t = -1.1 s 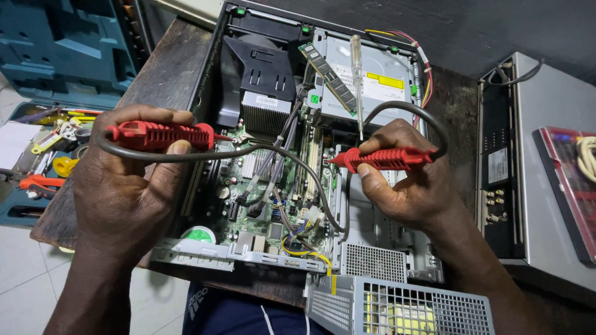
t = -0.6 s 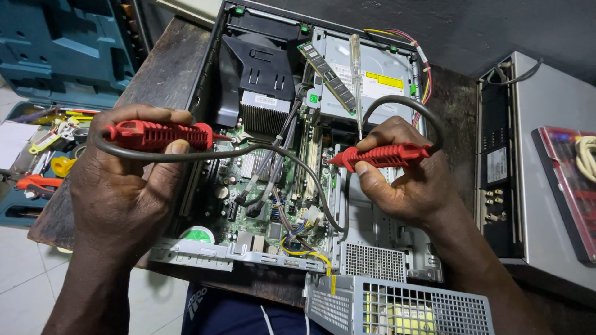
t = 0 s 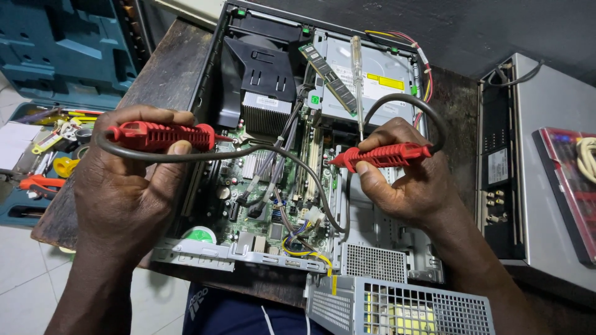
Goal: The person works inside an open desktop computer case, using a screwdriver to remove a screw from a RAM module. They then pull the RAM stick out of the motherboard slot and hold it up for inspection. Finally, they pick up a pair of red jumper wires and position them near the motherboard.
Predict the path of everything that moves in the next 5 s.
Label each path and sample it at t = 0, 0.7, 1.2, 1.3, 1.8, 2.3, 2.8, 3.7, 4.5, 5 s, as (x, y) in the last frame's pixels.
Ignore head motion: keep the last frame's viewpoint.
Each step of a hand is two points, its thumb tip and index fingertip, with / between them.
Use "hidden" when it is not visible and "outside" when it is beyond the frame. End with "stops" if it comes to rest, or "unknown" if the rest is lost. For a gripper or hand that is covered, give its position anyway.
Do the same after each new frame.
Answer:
red test probe: (382, 156) (382, 156) (385, 156) (386, 156) (373, 154) (365, 151) stops
right hand: (361, 164)/(365, 150) (361, 165)/(366, 149) (364, 164)/(368, 146) (366, 163)/(371, 145) (354, 165)/(356, 140) (350, 159)/(355, 138) stops

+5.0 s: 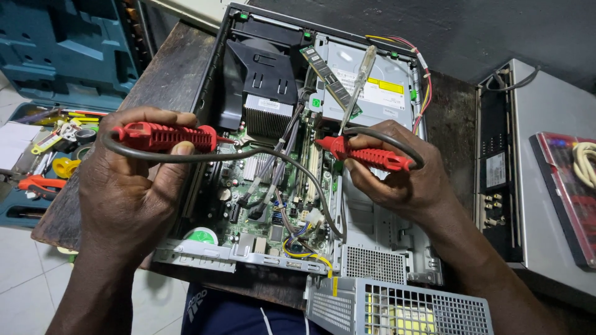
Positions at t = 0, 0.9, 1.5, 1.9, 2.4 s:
red test probe: (366, 154) (367, 156) (367, 156) (367, 156) (384, 158)
right hand: (351, 161)/(352, 142) (352, 161)/(353, 143) (353, 163)/(352, 144) (353, 162)/(352, 145) (363, 164)/(373, 144)

